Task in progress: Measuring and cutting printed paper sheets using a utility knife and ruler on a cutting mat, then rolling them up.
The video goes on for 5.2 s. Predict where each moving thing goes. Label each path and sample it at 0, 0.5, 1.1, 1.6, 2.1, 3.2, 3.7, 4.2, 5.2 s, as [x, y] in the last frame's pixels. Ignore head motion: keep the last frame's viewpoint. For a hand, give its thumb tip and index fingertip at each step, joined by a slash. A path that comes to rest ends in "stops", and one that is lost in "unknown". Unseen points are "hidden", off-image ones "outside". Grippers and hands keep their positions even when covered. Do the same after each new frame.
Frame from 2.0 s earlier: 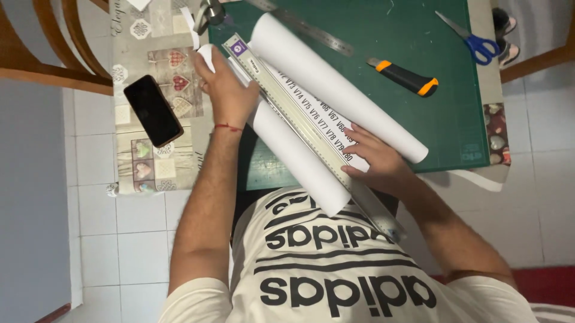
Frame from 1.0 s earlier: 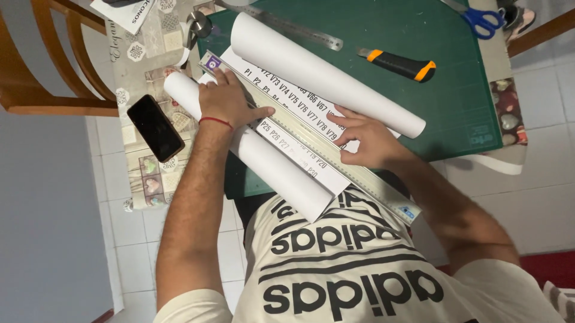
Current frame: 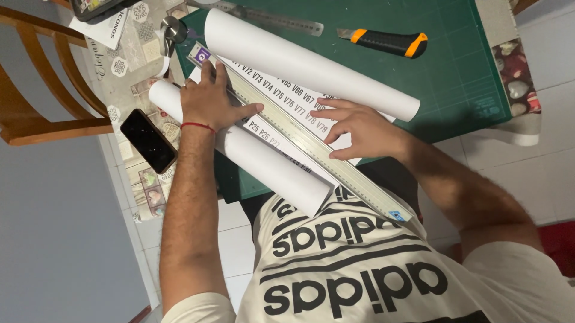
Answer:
white sheet printed with V numbers: [304, 79] [304, 80] [306, 83] [301, 86] [300, 88] [301, 91] [301, 91] [305, 87] [308, 87]
right hand: [332, 157]/[327, 143] [331, 153]/[326, 146] [340, 161]/[332, 147] [354, 170]/[351, 167] [354, 167]/[353, 169] [355, 169]/[351, 168] [355, 168]/[352, 168] [351, 168]/[353, 114] [386, 56]/[388, 26]

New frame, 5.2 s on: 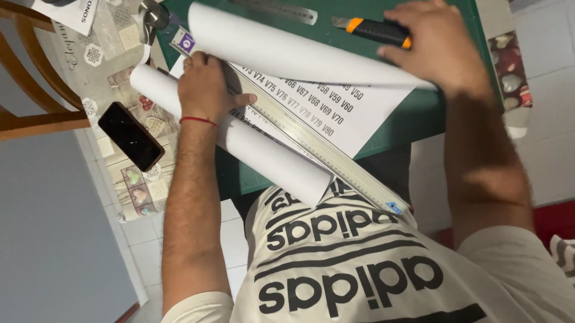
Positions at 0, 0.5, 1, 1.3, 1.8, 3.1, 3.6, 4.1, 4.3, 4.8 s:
wide aluminium ruler: [287, 122] [279, 117] [285, 117] [287, 118] [286, 118] [280, 114] stops
black and orange utility knife: [377, 31] [269, 41] [198, 31] [204, 41] [208, 45] [236, 75] [262, 94] [286, 116] [301, 124] [330, 150]
white sheet printed with V numbers: [301, 76] [267, 94] [250, 63] [247, 62] [242, 64] [250, 73] [254, 80] [256, 80] [255, 82] [253, 90]
white sheet printed with P numbers: [237, 138] [240, 133] [246, 138] [250, 138] [251, 138] [253, 139] [253, 139] [251, 138] stops
left hand: [255, 101]/[212, 61] [245, 93]/[233, 48] [268, 112]/[220, 61] [275, 120]/[221, 63] [275, 120]/[221, 62] [276, 117]/[220, 60] [277, 118]/[220, 63] [276, 119]/[223, 64] [276, 120]/[226, 69] [274, 122]/[229, 73]
right hand: [383, 44]/[385, 12] [285, 48]/[273, 25] [216, 46]/[195, 18] [216, 50]/[198, 26] [216, 51]/[200, 30] [253, 89]/[233, 66] [275, 107]/[255, 84] [298, 128]/[280, 104] [311, 139]/[294, 113] [343, 164]/[325, 142]

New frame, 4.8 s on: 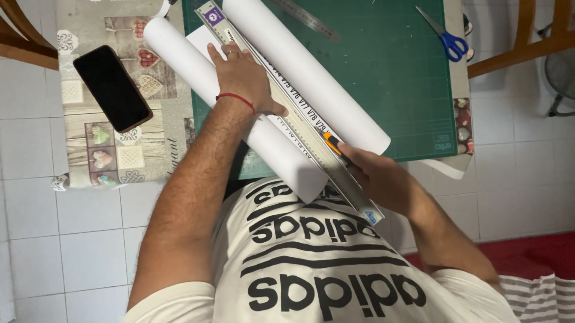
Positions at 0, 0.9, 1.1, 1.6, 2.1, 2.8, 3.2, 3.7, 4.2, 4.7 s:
wide aluminium ruler: [289, 114] [289, 112] [290, 113] [292, 116] [298, 124] [305, 64] [513, 16] outside outside outside
black and orange utility knife: [341, 153] [372, 190] [374, 192] [453, 125] [426, 119] stops
white sheet printed with V numbers: [305, 76] [311, 80] [321, 72] stops
white sheet printed with P numbers: [256, 127] [253, 127] [253, 127] [251, 124] [249, 113] [274, 218] [284, 172] [279, 168] [275, 164] [269, 158]
left hand: [287, 118]/[253, 62] [288, 118]/[248, 56] [289, 118]/[249, 54] [287, 116]/[267, 68] [271, 120]/[273, 114] [255, 204]/[260, 176] [285, 180]/[281, 160] [283, 192]/[291, 161] [282, 194]/[292, 158] [280, 183]/[292, 152]
right hand: [352, 167]/[339, 145] [389, 214]/[375, 187] [395, 215]/[377, 190] [450, 145]/[461, 115] [386, 175]/[392, 168] [395, 198]/[403, 172] [465, 100]/[496, 76] [448, 62]/[476, 49] [442, 48]/[468, 28] [430, 40]/[456, 26]

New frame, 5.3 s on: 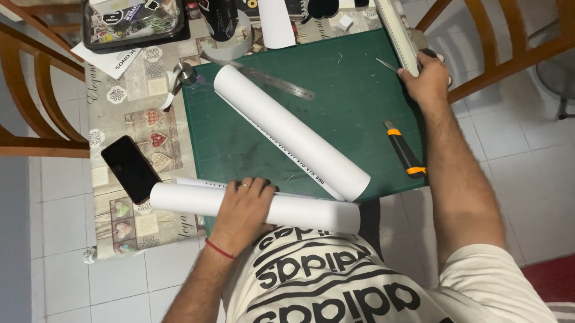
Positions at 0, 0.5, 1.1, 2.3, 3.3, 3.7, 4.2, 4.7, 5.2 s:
wide aluminium ruler: [397, 34] [400, 38] [403, 65] stops
white sheet printed with V numbers: [291, 133] [291, 133] [291, 133] [295, 132] [287, 155] [277, 168] stops
white sheet printed with P numbers: [255, 205] [227, 168] [146, 64] [196, 61] stops
left hand: [272, 227]/[274, 184] [221, 188]/[219, 159] [160, 66]/[126, 39] [280, 168]/[278, 143] [299, 181]/[288, 177] [309, 206]/[296, 144] [311, 203]/[292, 144] stops
right hand: [399, 70]/[414, 54] [407, 79]/[424, 57] [391, 151]/[396, 138] [352, 176]/[359, 159] [377, 151]/[370, 148] [371, 137]/[360, 132] [315, 184]/[329, 141] unknown

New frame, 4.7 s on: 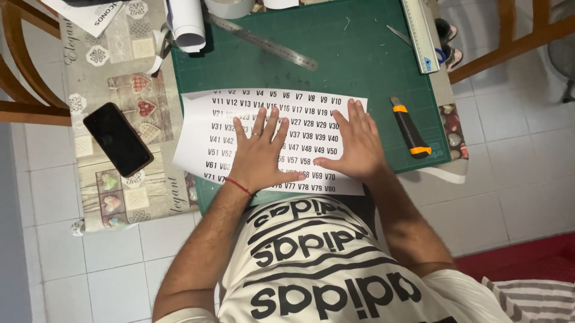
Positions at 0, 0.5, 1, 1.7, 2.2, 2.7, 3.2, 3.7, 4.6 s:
thin steel ruler: [263, 43] [263, 43] [263, 43] [263, 43] [263, 43] [263, 43] [263, 43] [263, 43] [276, 58]

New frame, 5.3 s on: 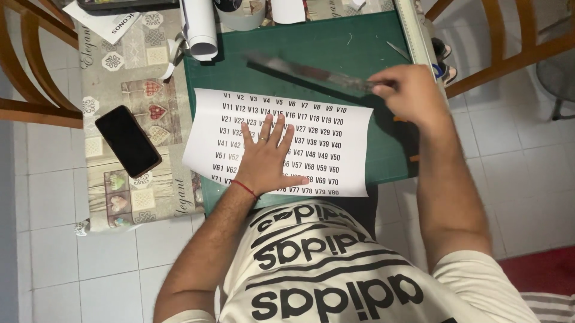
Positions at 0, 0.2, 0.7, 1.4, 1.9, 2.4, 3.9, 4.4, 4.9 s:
wide aluminium ruler: [414, 36] [414, 36] [414, 36] [414, 36] [414, 36] [414, 36] [414, 36] [414, 36] [426, 35]
thin steel ruler: [314, 73] [304, 82] [300, 107] [298, 117] [294, 117] [293, 113] [331, 110] [376, 92] [376, 92]
white sheet printed with V numbers: [280, 144] [279, 140] [277, 133] [269, 125] [269, 125] [269, 120] [274, 123] stops
left hand: [310, 180]/[292, 127] [306, 182]/[294, 128] [266, 178]/[296, 132] [285, 137]/[261, 82] [295, 125]/[257, 75] [275, 140]/[263, 74] [311, 126]/[286, 72] [309, 123]/[293, 74] [309, 125]/[293, 72]
right hand: [372, 96]/[369, 84] [380, 125]/[379, 112] [343, 155]/[341, 141] [331, 160]/[330, 150] [327, 157]/[323, 149] [323, 159]/[317, 150] [368, 155]/[369, 144] [405, 94]/[422, 88] [414, 59]/[436, 52]

